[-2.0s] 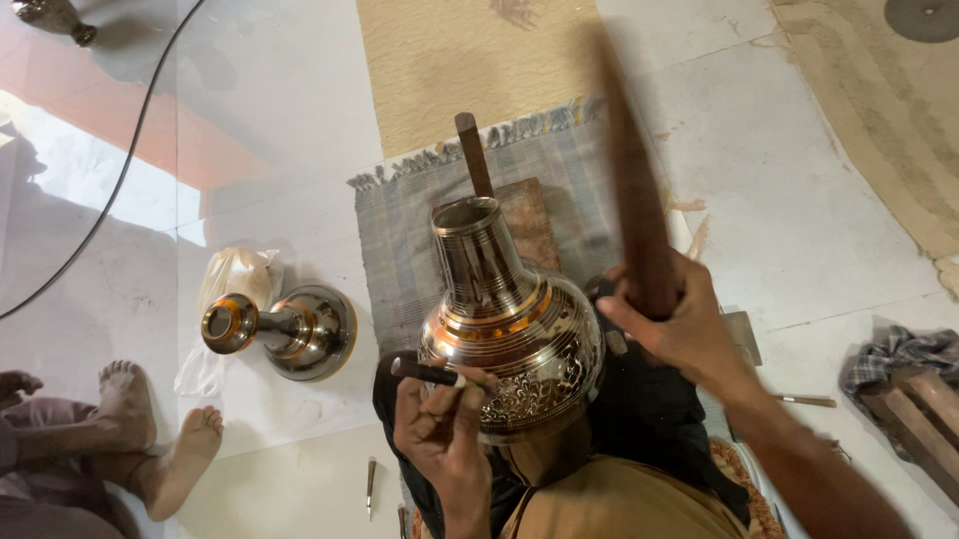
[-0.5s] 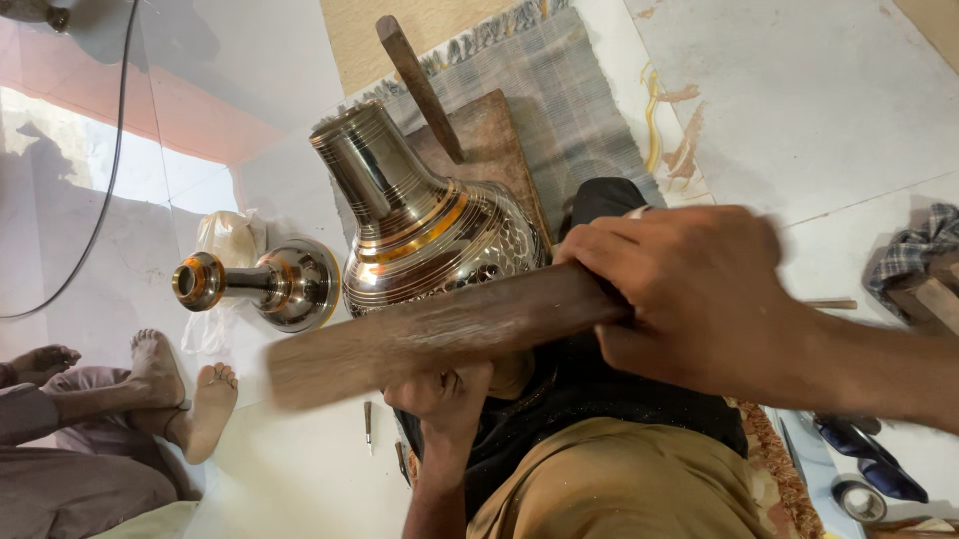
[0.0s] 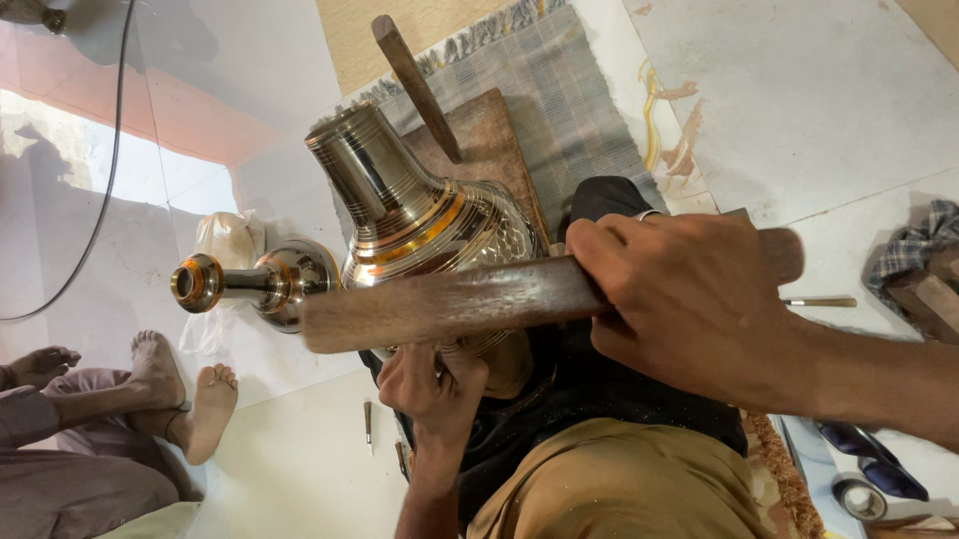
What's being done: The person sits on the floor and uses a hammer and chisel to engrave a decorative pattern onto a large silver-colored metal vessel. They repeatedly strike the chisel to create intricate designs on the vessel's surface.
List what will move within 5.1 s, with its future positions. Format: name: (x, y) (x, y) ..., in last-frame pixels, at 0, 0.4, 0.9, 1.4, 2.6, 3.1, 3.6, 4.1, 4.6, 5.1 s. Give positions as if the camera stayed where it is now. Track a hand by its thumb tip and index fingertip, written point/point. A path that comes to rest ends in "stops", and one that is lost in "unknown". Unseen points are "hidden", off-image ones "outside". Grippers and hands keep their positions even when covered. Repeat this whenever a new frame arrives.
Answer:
wooden mallet stick: (539, 292) (515, 305) (525, 296) (527, 306) (520, 264) (517, 246) (525, 266) (577, 293) (593, 295) (633, 289)
dark-handled engraving chisel: hidden hidden (444, 371) hidden (438, 320) (475, 304) (454, 312) (464, 314) (474, 316) (483, 318)
left hand: (450, 345)/(447, 340) (454, 344)/(448, 334) (452, 347)/(449, 339) (453, 350)/(455, 335) (443, 326)/(429, 296) (448, 339)/(454, 288) (438, 337)/(437, 301) (462, 336)/(464, 330) (454, 352)/(456, 309) (461, 348)/(464, 301)
right hand: (600, 324)/(583, 265) (586, 320)/(579, 270) (594, 319)/(589, 274) (601, 319)/(593, 273) (570, 307)/(571, 285) (567, 292)/(575, 268) (579, 310)/(585, 284) (636, 319)/(625, 272) (646, 313)/(633, 250) (666, 318)/(659, 255)

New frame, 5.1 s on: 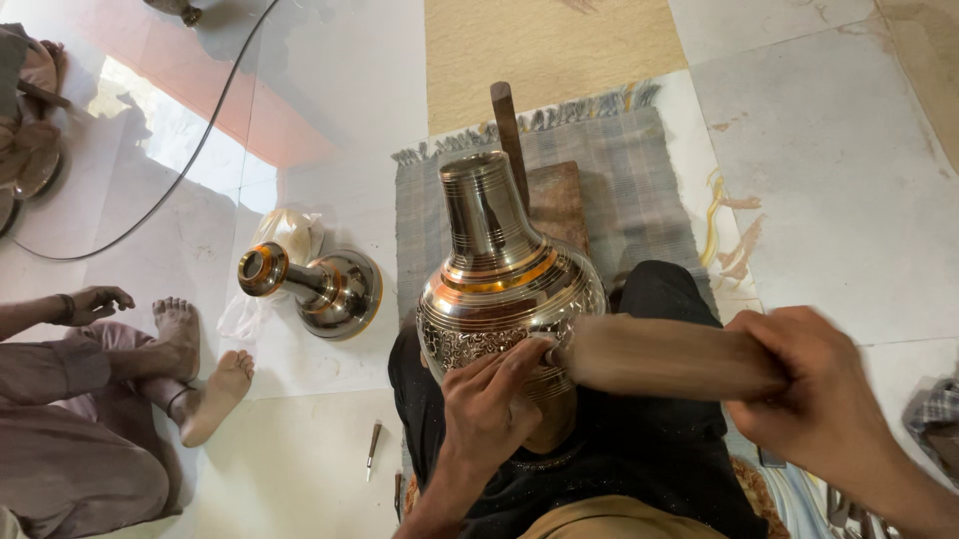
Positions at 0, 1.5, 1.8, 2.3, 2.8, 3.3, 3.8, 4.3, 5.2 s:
wooden mallet stick: (689, 361) (812, 310) (667, 317) (688, 328) (681, 332) (696, 334) (709, 348) (683, 351) (692, 313)
dark-handled engraving chisel: (548, 355) (554, 341) (556, 340) hidden hidden hidden (553, 341) (551, 338) (546, 324)
left hand: (518, 380)/(536, 334) (512, 377)/(532, 324) (514, 358)/(538, 318) (512, 357)/(521, 327) (518, 365)/(515, 332) (517, 369)/(524, 329) (514, 370)/(536, 320) (519, 372)/(544, 323) (511, 360)/(531, 308)
right hand: (719, 395)/(720, 334) (736, 380)/(739, 323) (721, 372)/(722, 331) (734, 362)/(734, 320) (736, 368)/(734, 318) (727, 378)/(728, 331) (733, 385)/(728, 321) (724, 391)/(737, 328) (708, 368)/(722, 351)

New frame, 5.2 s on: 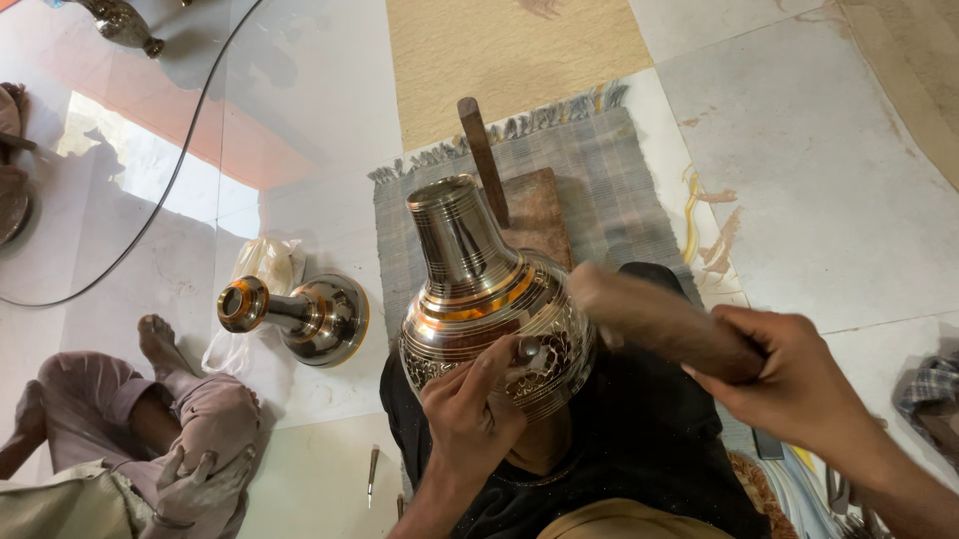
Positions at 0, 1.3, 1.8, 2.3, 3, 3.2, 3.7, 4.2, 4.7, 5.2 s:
wooden mallet stick: (671, 325) (668, 334) (656, 331) (655, 392) (766, 394) (793, 390) (726, 406) (783, 437) (762, 431) (729, 443)
dark-handled engraving chisel: (526, 349) (532, 354) (482, 350) (558, 383) (583, 390) (587, 392) (592, 397) (595, 404) (603, 412) (602, 419)
left hand: (494, 387)/(509, 334) (505, 398)/(513, 334) (512, 372)/(508, 357) (507, 406)/(543, 368) (507, 414)/(560, 371) (508, 409)/(563, 376) (519, 405)/(573, 380) (517, 413)/(581, 381) (530, 411)/(587, 389) (537, 404)/(595, 397)
right hand: (692, 379)/(704, 361) (699, 372)/(706, 330) (689, 394)/(690, 361) (651, 456)/(676, 429) (706, 421)/(716, 414) (738, 453)/(741, 418) (738, 462)/(739, 429) (728, 444)/(732, 443) (733, 456)/(742, 424) (738, 479)/(740, 450)

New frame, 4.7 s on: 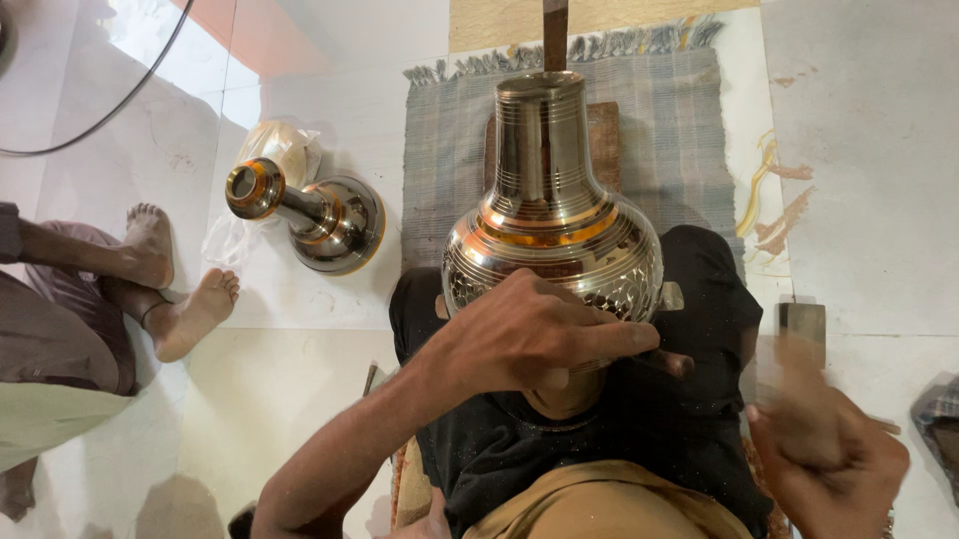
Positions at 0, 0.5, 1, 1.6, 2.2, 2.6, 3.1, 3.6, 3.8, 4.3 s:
wooden mallet stick: (799, 404) (748, 411) (808, 394) (855, 404) (874, 410) (890, 395) (768, 388) (832, 424) (746, 392) (870, 461)
dark-handled engraving chisel: (662, 361) (657, 367) (660, 344) (655, 343) (659, 334) (657, 337) (655, 340) (658, 341) (657, 344) (664, 349)
left hand: (575, 348)/(652, 335) (582, 342)/(655, 344) (567, 346)/(644, 316) (569, 342)/(640, 315) (564, 355)/(637, 305) (563, 355)/(640, 307) (610, 342)/(640, 310) (604, 344)/(646, 309) (597, 344)/(649, 307) (610, 336)/(665, 312)
right hand: (761, 424)/(779, 395) (749, 446)/(758, 419) (764, 430)/(775, 422) (768, 417)/(781, 428) (780, 388)/(808, 394) (773, 386)/(791, 390) (780, 425)/(785, 396) (768, 418)/(780, 414) (761, 429)/(774, 401) (746, 411)/(768, 406)

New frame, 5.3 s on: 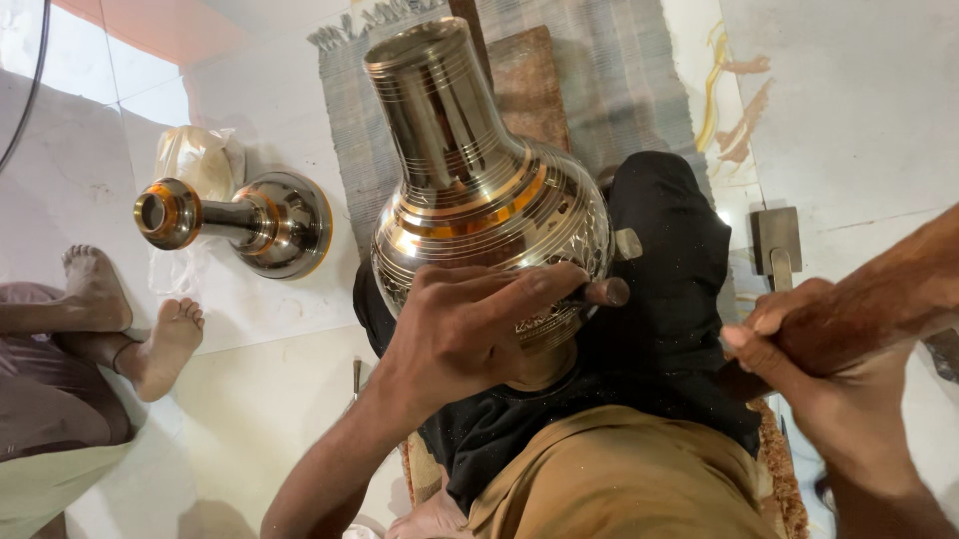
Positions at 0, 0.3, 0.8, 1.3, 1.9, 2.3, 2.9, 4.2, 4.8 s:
wooden mallet stick: (862, 310) (719, 307) (714, 305) (874, 293) (811, 281) (770, 299) (705, 306) (724, 279) (867, 258)
dark-handled engraving chisel: (593, 293) (586, 292) (579, 292) (571, 285) (573, 290) (580, 293) (587, 303) (586, 284) (586, 275)
left hand: (512, 320)/(573, 272) (549, 329)/(576, 269) (534, 316)/(571, 266) (489, 314)/(551, 253) (493, 318)/(556, 266) (510, 321)/(563, 271) (530, 318)/(572, 278) (500, 309)/(569, 251) (486, 317)/(559, 253)
right hand: (741, 334)/(766, 327) (749, 325)/(768, 297) (754, 353)/(750, 330) (761, 292)/(784, 284) (774, 341)/(778, 291) (757, 339)/(756, 294) (749, 351)/(765, 312) (708, 330)/(717, 307) (753, 293)/(767, 301)

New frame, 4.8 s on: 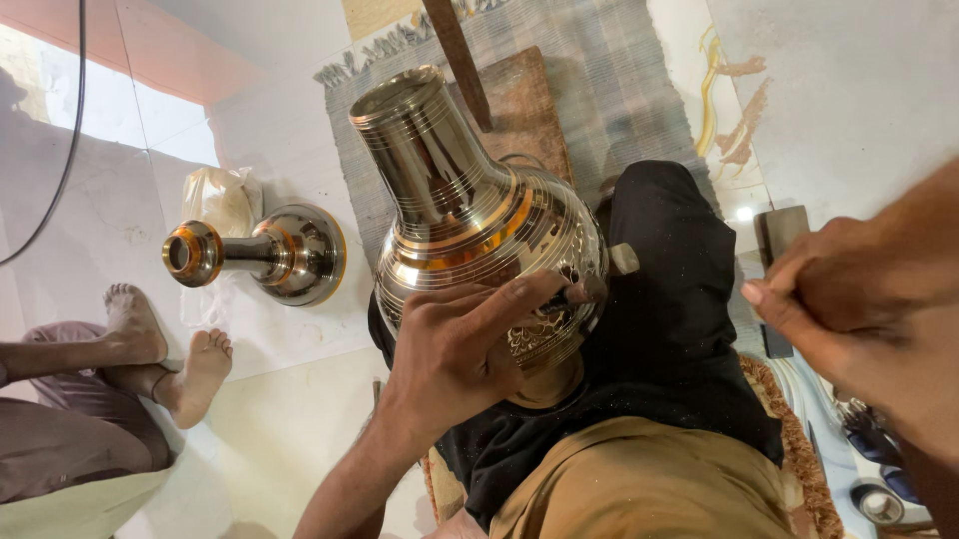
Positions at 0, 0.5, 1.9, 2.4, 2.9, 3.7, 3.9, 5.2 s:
wooden mallet stick: (884, 258) (719, 299) (714, 287) (764, 303) (838, 338) (868, 261) (720, 267) (704, 272)
dark-handled engraving chisel: (578, 292) (570, 294) (580, 294) (591, 302) (596, 314) (583, 275) (574, 276) (585, 275)
left hand: (484, 337)/(549, 273) (488, 334)/(551, 270) (506, 345)/(562, 271) (497, 351)/(570, 279) (494, 344)/(579, 282) (498, 302)/(565, 249) (489, 313)/(562, 255) (516, 311)/(579, 255)
right hand: (764, 298)/(779, 306) (773, 354)/(777, 314) (768, 348)/(773, 302) (748, 342)/(752, 298) (738, 344)/(756, 347) (743, 323)/(765, 321) (771, 336)/(772, 308) (700, 336)/(722, 310)

